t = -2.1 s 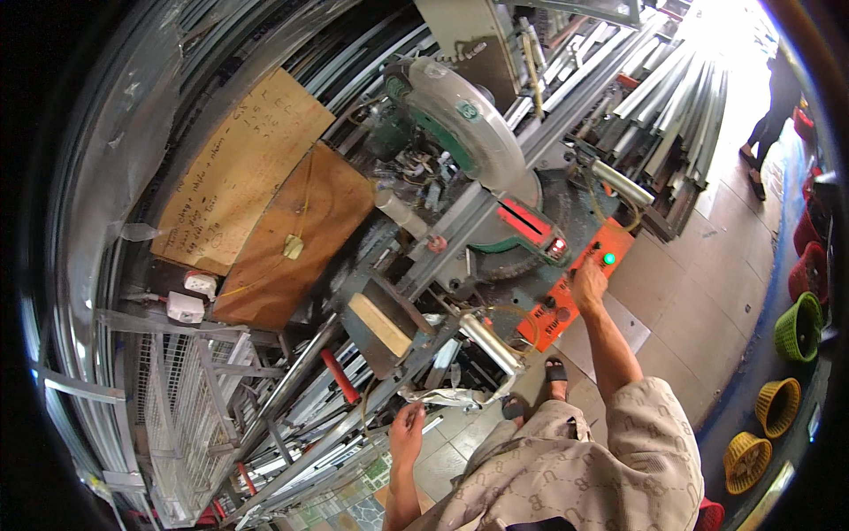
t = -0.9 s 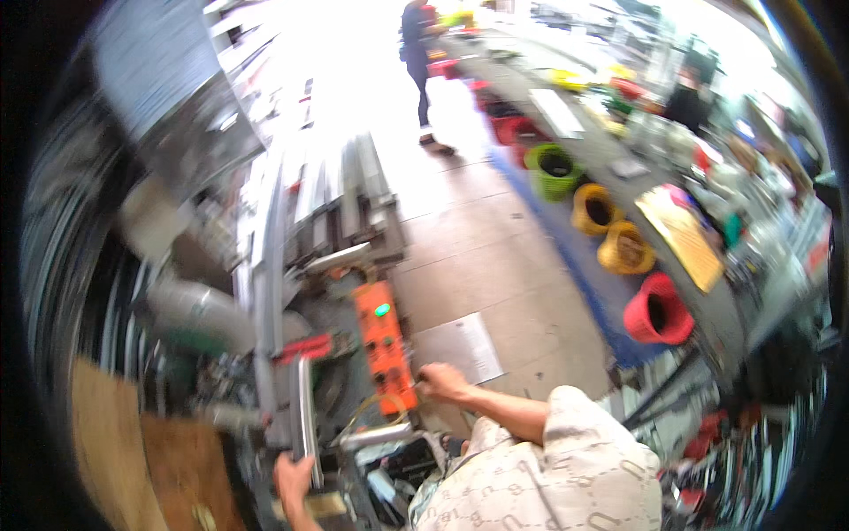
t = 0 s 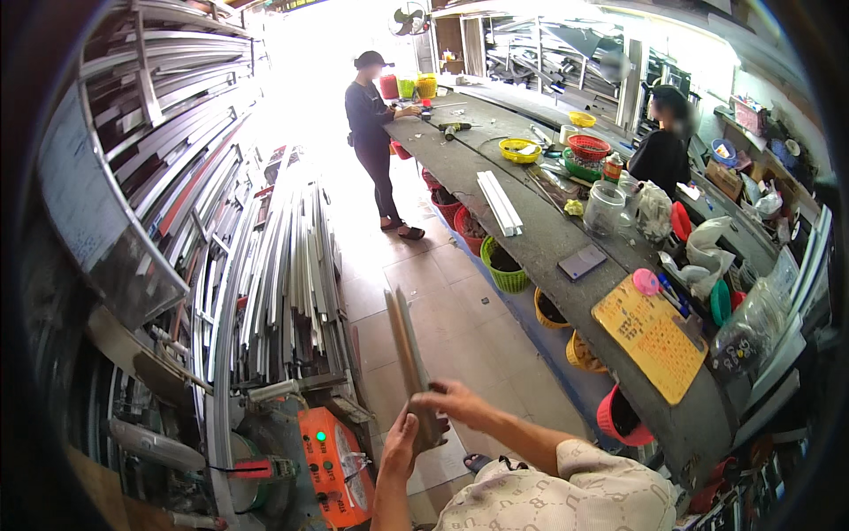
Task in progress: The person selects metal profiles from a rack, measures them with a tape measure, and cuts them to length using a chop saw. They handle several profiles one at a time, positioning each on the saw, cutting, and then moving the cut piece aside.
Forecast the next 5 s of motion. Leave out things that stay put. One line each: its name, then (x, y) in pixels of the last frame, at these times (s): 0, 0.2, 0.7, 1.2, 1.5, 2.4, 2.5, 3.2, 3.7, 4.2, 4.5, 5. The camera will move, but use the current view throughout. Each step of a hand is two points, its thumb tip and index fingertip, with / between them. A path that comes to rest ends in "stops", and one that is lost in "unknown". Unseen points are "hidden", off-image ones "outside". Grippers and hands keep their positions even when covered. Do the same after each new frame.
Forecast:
short grey metal profile piece: (411, 365) (473, 251) (515, 193) stops
long grey metal profile: (223, 358) (223, 358) (223, 358) (223, 358) (223, 358) (223, 364) (221, 380) (215, 426) stops
left hand: (412, 416)/(424, 400) (433, 398)/(426, 388) (401, 503)/(407, 502) (335, 466)/(343, 462) (254, 450)/(262, 446) (240, 467)/(243, 460) (242, 484)/(247, 479) outside outside outside outside outside
right hand: (419, 396)/(421, 392) (473, 274)/(483, 275) (513, 207)/(529, 205) (474, 251)/(471, 237) (487, 419)/(484, 414) (448, 389)/(454, 388) (441, 385)/(448, 384) (346, 426)/(349, 424) (334, 456)/(342, 452) (329, 491)/(336, 482) (331, 494)/(337, 487) (325, 469)/(335, 462)

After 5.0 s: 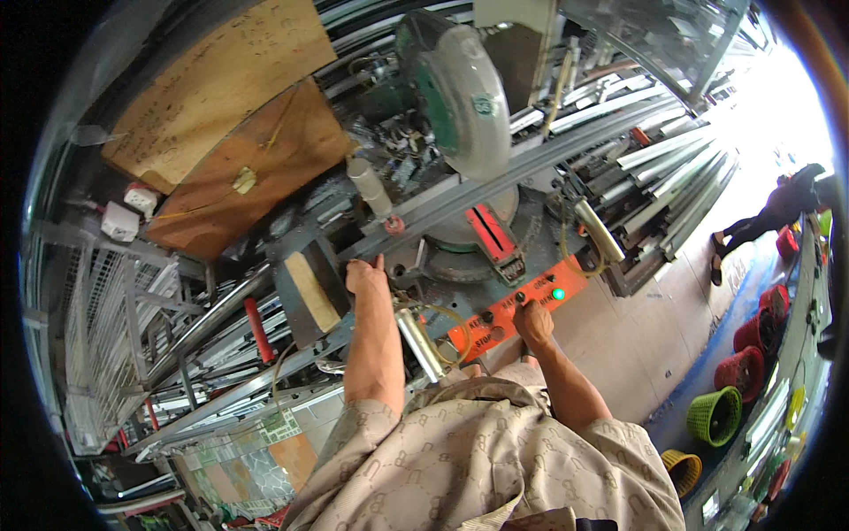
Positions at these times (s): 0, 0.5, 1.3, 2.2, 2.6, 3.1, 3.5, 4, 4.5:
long grey metal profile: (524, 163) (524, 167) (575, 205) stops
left hand: (372, 254)/(357, 265) (345, 260)/(358, 257) (378, 305)/(387, 297) (390, 455)/(390, 451) (363, 453)/(363, 452) (362, 444)/(360, 444) (355, 442)/(355, 439) (340, 461)/(346, 460) (351, 447)/(351, 444)
right hand: (516, 305)/(526, 311) (520, 298)/(524, 301) (519, 350)/(527, 340) (482, 458)/(484, 461) (454, 458)/(459, 458) (456, 496)/(456, 493) (454, 479)/(457, 478) (449, 482)/(451, 481) (445, 482)/(451, 482)

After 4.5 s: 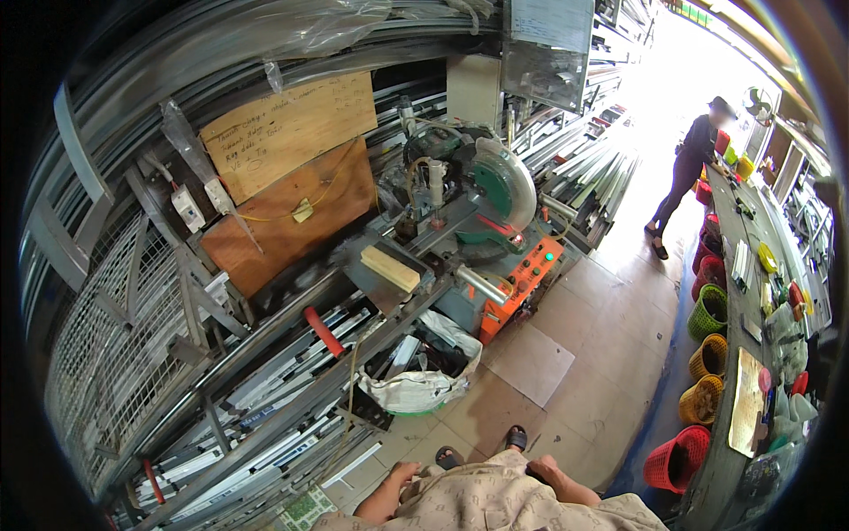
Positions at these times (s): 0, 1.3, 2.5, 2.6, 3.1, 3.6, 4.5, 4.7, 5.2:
long grey metal profile: (547, 149) (547, 149) (547, 149) (547, 149) (547, 149) (547, 149) (525, 153) (517, 161) (511, 173)
short grey metal profile piece: (442, 226) (442, 226) (569, 235) (599, 237) (751, 248) (748, 250) hidden hidden hidden
left hand: (422, 463)/(418, 467) (446, 314)/(433, 314) (538, 258)/(531, 272) (567, 256)/(562, 266) (580, 274)/(579, 277) (542, 237)/(543, 241) (461, 219)/(468, 220) (434, 240)/(441, 240) (400, 264)/(406, 262)
right hand: (526, 469)/(531, 469) (520, 278)/(527, 269) (555, 246)/(546, 256) (590, 249)/(582, 259) (742, 259)/(752, 267) (736, 260)/(744, 257) (632, 342)/(632, 344) (621, 337)/(619, 339) (607, 328)/(604, 329)

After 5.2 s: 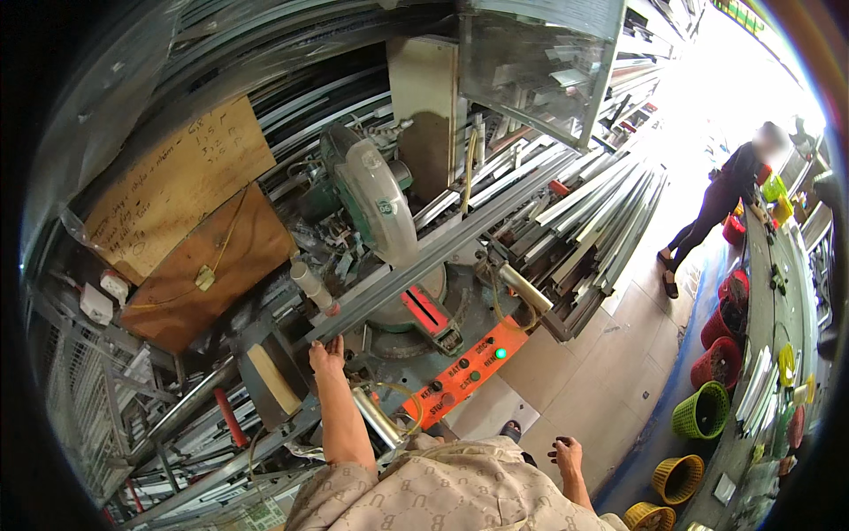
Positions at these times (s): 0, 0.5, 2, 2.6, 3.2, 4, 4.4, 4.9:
long grey metal profile: (458, 236) (446, 244) (443, 242) (440, 249) (496, 226) stops
left hand: (310, 341)/(321, 336) (312, 342)/(326, 337) (322, 353)/(308, 334) (322, 353)/(307, 333) (298, 457)/(296, 451) (349, 528)/(351, 530) (356, 509)/(357, 509) (328, 522)/(327, 521)
right hand: (557, 444)/(556, 440) (467, 396)/(475, 397) (437, 385)/(448, 387) (470, 373)/(482, 374) (469, 387)/(471, 374) (482, 508)/(486, 509) outside outside

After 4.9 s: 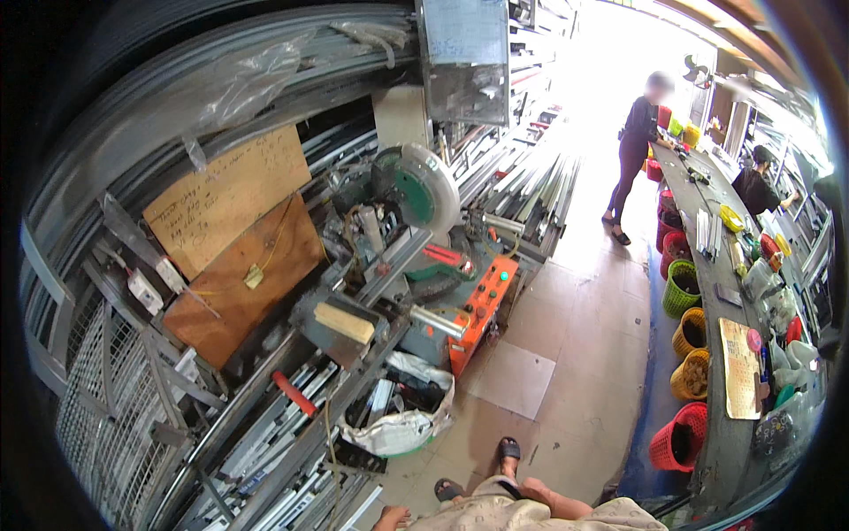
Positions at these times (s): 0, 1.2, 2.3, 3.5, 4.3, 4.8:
short grey metal profile piece: hidden (392, 269) (392, 269) (392, 269) (406, 255) (508, 264)
left hand: (409, 507)/(407, 511) (416, 522)/(417, 515) (408, 508)/(410, 512) (428, 380)/(422, 383) (378, 303)/(364, 292) (480, 294)/(482, 300)
right hand: (513, 493)/(519, 491) (511, 488)/(518, 488) (510, 485)/(522, 485) (476, 302)/(480, 296) (490, 330)/(490, 328) (494, 293)/(486, 301)

